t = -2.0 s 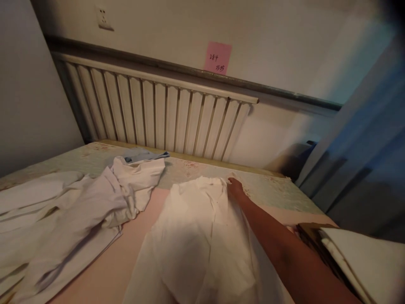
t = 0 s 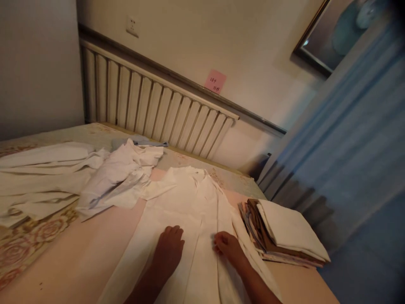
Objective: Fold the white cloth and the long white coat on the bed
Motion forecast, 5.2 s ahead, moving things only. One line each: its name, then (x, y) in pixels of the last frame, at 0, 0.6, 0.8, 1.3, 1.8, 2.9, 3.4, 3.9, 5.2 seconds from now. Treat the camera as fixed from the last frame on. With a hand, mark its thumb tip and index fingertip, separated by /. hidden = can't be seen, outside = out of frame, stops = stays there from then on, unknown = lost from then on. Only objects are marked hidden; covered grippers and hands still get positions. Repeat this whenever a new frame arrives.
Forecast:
white long-sleeved blouse: (190, 231) (190, 230) (190, 230) (186, 232) hidden (177, 244) (182, 238) (183, 236) (184, 233)
left hand: (178, 239)/(183, 235) (177, 239)/(183, 231) (178, 239)/(183, 231) (175, 236)/(179, 233) (174, 232)/(177, 233) stops
right hand: (215, 238)/(215, 240) (210, 251)/(208, 242) (210, 252)/(207, 244) (199, 259)/(194, 252) unknown

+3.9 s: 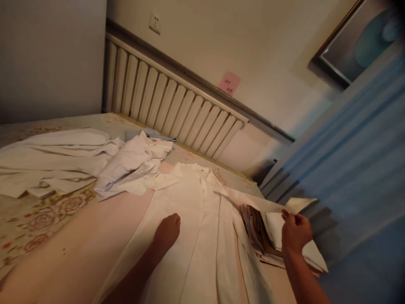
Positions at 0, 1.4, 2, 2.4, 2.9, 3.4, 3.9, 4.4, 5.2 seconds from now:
left hand: (177, 220)/(179, 225) (177, 222)/(180, 225) (177, 222)/(179, 225) (177, 222)/(179, 225) (178, 223)/(180, 224) (178, 223)/(181, 224) (178, 222)/(180, 224) (182, 227)/(187, 226) (181, 228)/(186, 230)
right hand: (289, 215)/(290, 213) (217, 217)/(220, 221) unknown

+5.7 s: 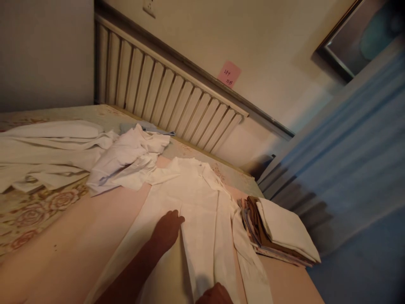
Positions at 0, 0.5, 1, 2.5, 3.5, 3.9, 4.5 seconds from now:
left hand: (177, 223)/(182, 225) (173, 225)/(181, 226) (169, 212)/(175, 209) (173, 213)/(176, 213) stops

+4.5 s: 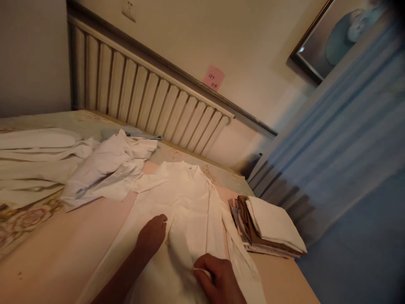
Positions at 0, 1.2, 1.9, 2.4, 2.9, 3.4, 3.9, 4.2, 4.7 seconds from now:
left hand: (162, 223)/(166, 222) (166, 222)/(171, 220) (176, 247)/(185, 245) (181, 235)/(181, 239) (177, 235)/(180, 234) (167, 228)/(172, 226) stops
right hand: (196, 268)/(195, 275) (208, 298)/(207, 298) (222, 263)/(218, 258) (214, 219)/(215, 215) (201, 217)/(203, 216) (178, 238)/(178, 219) (173, 246)/(174, 225) (176, 248)/(179, 225) (231, 248)/(228, 246)

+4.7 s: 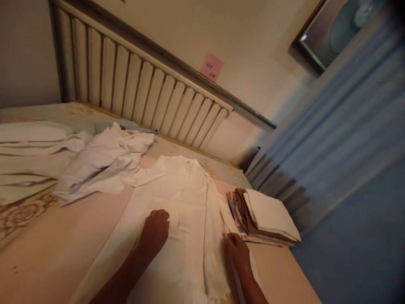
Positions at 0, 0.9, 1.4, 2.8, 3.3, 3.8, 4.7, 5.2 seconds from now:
white long-sleeved blouse: (176, 218) (174, 220) (175, 220) (179, 227) stops
left hand: (166, 221)/(168, 221) (166, 221)/(169, 222) (166, 221)/(168, 222) (88, 278)/(89, 277) (85, 285)/(82, 285) (73, 284)/(76, 282) (52, 293)/(50, 290) (124, 270)/(124, 252)
right hand: (228, 238)/(225, 237) (222, 273)/(225, 277) (231, 268)/(234, 272) (250, 270)/(245, 262) (250, 270)/(244, 262) (256, 271)/(247, 266) (251, 289)/(243, 289) (249, 286)/(241, 281)

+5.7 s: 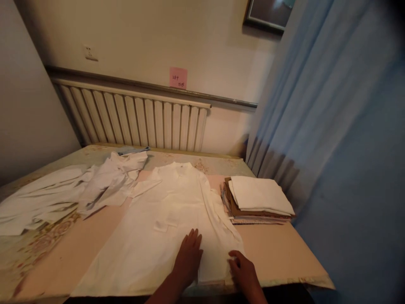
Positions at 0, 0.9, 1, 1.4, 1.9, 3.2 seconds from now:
right hand: (233, 258)/(230, 255) (239, 213)/(236, 212) (241, 202)/(239, 202) (247, 169)/(245, 170) (238, 152)/(234, 151) (229, 247)/(227, 241)

